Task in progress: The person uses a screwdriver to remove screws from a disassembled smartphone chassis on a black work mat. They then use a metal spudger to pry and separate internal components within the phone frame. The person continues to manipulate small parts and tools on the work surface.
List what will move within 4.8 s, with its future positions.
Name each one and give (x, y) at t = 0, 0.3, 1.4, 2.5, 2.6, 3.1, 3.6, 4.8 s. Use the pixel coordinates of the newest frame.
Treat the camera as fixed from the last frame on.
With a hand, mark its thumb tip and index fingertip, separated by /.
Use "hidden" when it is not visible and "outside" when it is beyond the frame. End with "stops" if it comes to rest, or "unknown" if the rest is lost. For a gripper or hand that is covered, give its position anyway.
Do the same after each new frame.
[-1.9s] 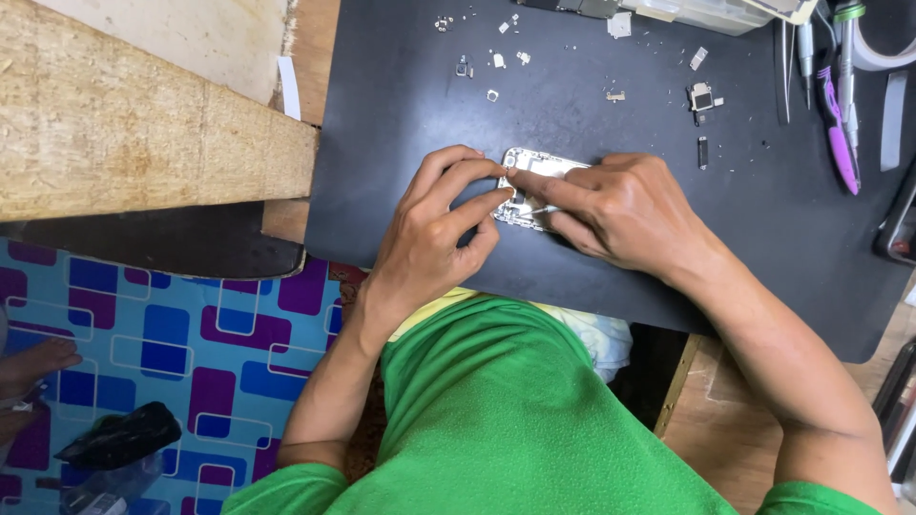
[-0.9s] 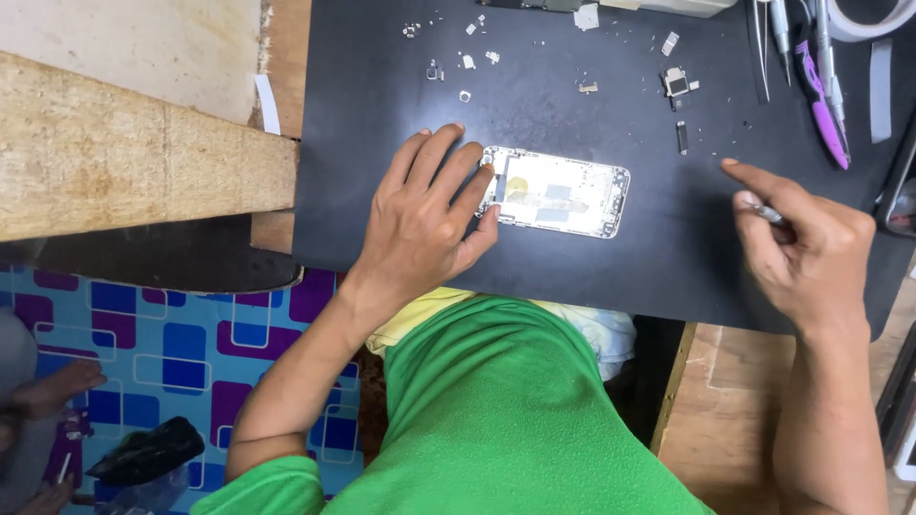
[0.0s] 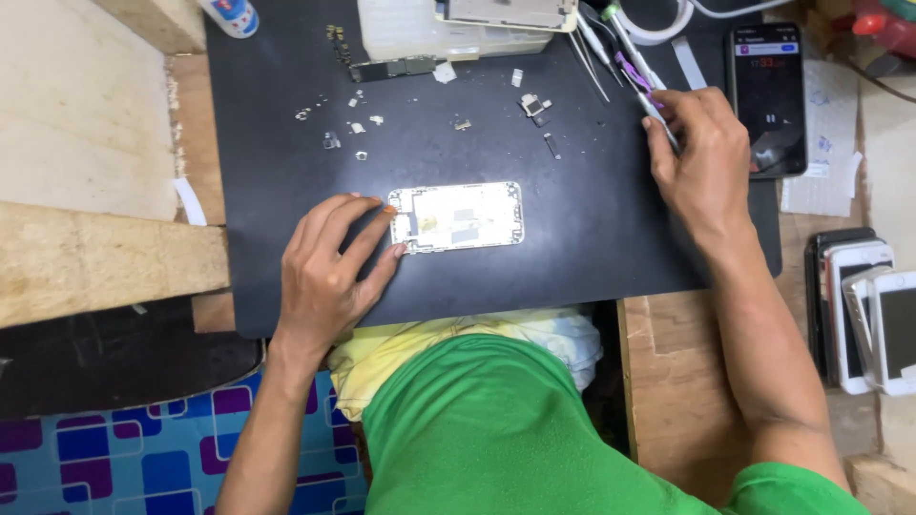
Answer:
white smartphone chassis: (457, 216) (457, 216) (457, 216) (457, 216) (457, 216) (457, 216) (457, 216) (450, 235)
silver screwdriver with red cap: (660, 122) (649, 122) (645, 112) (632, 112) stops
left hand: (401, 238)/(391, 214) (401, 241)/(382, 213) (383, 219)/(367, 198) (373, 217)/(363, 203) (372, 218)/(364, 205) (372, 218)/(364, 204) (374, 218)/(364, 204) (392, 221)/(377, 198)
right hand: (652, 120)/(653, 97) (643, 118)/(647, 103) (648, 108)/(645, 99) (657, 76)/(659, 69) (617, 49)/(624, 44) outside unknown

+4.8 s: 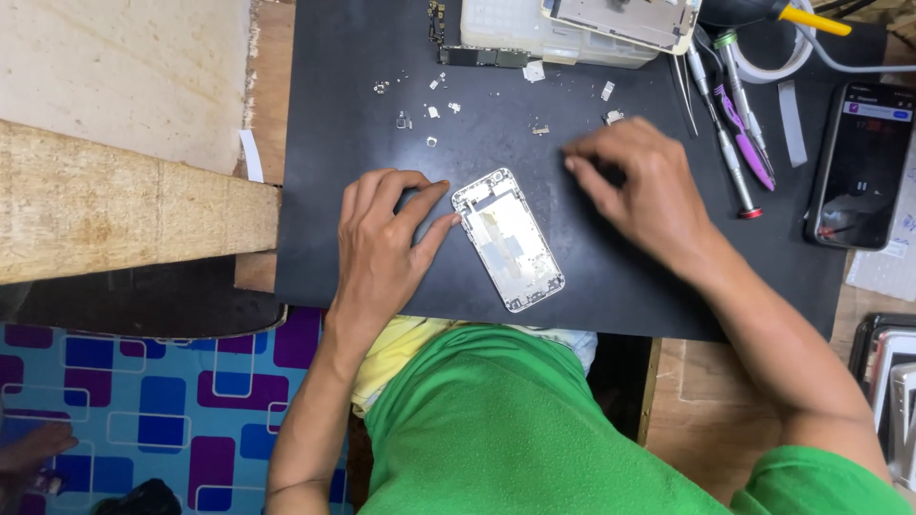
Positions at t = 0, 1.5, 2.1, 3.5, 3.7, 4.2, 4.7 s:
small silver metal bracket: hidden (499, 188) (513, 196) (504, 192) (498, 189) (479, 189) (480, 188)
left hand: (455, 215)/(445, 188) (485, 198)/(488, 185) (501, 185)/(503, 190) (490, 190)/(495, 190) (456, 183)/(464, 179) (466, 208)/(467, 191) (474, 207)/(475, 190)
right hand: (569, 162)/(567, 156) (507, 182)/(520, 165) (515, 190)/(548, 173) (508, 197)/(513, 184) (506, 194)/(510, 179) (493, 188)/(496, 177) (489, 187)/(491, 176)

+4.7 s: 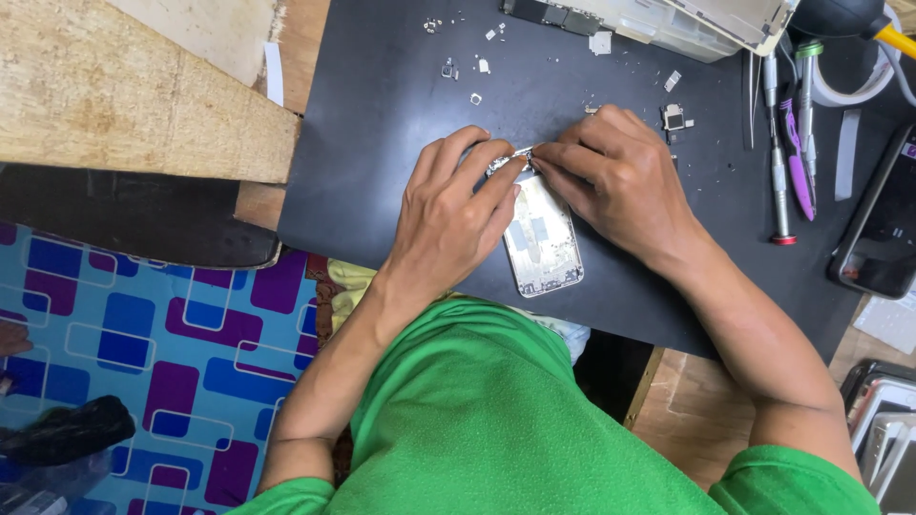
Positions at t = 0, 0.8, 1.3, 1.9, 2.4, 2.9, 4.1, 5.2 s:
small silver metal bracket: (524, 160) (538, 159) (542, 158) (542, 157) (542, 157) stops
left hand: (513, 179)/(519, 161) (523, 179)/(533, 152) (525, 173)/(538, 149) (544, 200)/(536, 151) (559, 216)/(534, 150) (546, 206)/(538, 146) stops
right hand: (532, 161)/(537, 148) (550, 170)/(554, 161) (551, 168)/(553, 156) (551, 168)/(552, 155) (551, 167)/(548, 153) stops

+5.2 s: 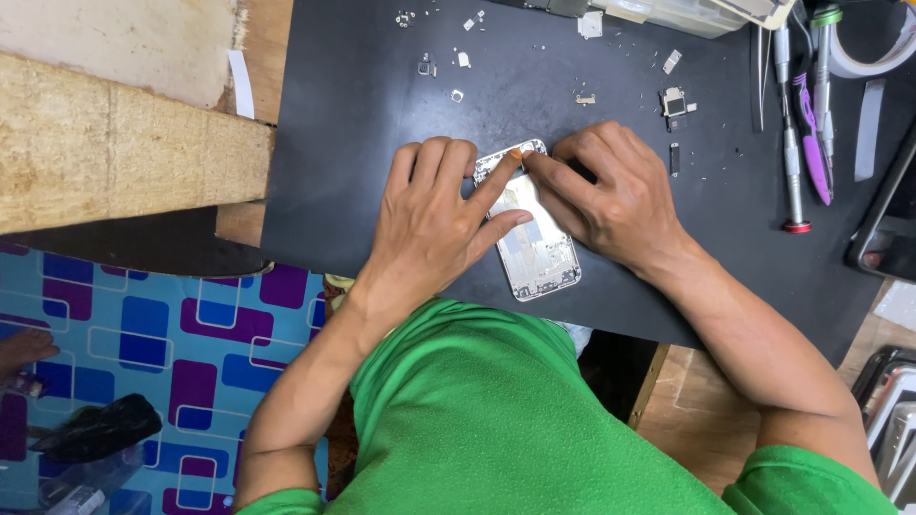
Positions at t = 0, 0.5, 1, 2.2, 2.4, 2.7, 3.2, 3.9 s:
left hand: (537, 212)/(519, 148) (538, 227)/(513, 151) (539, 238)/(514, 153) stops
right hand: (534, 169)/(531, 155) (536, 168)/(533, 156) (537, 170)/(535, 153) (542, 164)/(540, 153) (539, 166)/(537, 152) (539, 166)/(536, 151) (538, 169)/(535, 152) (574, 162)/(565, 144)

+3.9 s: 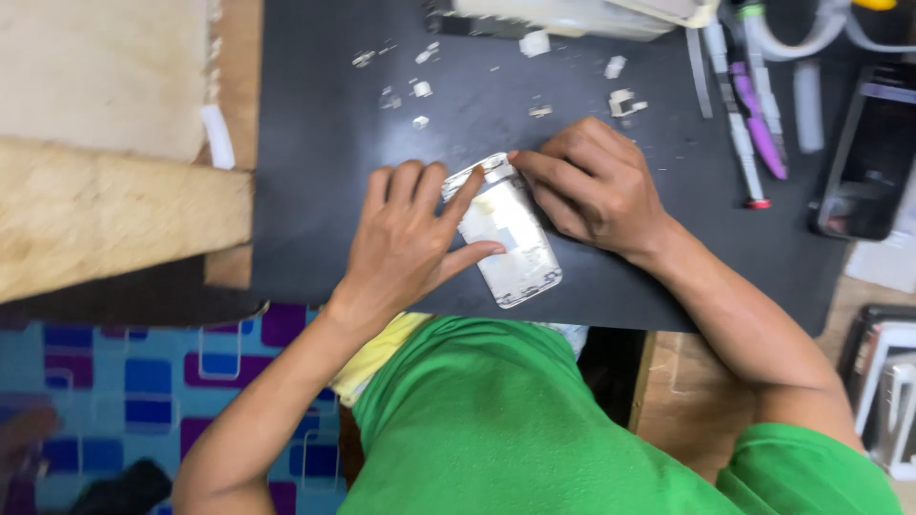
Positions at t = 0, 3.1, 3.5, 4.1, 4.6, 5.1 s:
white smartphone chassis: (504, 232) (501, 228) (502, 222) (499, 218) stops
silver screwdriver with red cap: (739, 132) hidden hidden outside outside outside

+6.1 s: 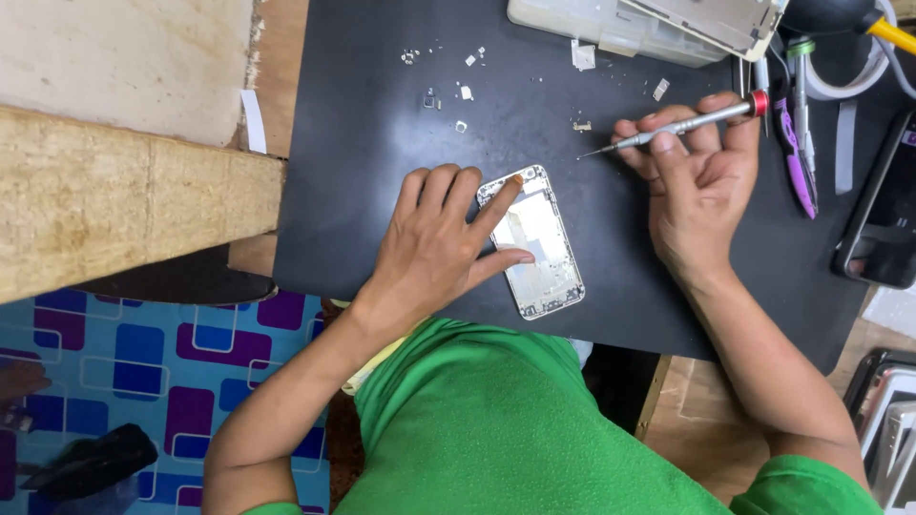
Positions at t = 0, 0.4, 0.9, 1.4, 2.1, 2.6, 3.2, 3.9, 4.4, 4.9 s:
silver screwdriver with red cap: (678, 127) (664, 131) (662, 130) (666, 130) (668, 138) (612, 134) (575, 144) (600, 135) (608, 136) (608, 138)
left hand: (537, 256)/(511, 179) (540, 255)/(513, 182) (545, 261)/(512, 180) (572, 262)/(506, 183) (582, 266)/(513, 179) (594, 270)/(515, 184) stops
right hand: (663, 135)/(701, 113) (646, 139)/(733, 86) (645, 134)/(735, 85) (648, 132)/(735, 88) (642, 144)/(757, 93) (584, 145)/(685, 83) (553, 153)/(628, 94) (575, 140)/(674, 86) (583, 144)/(684, 79) (585, 145)/(685, 82)

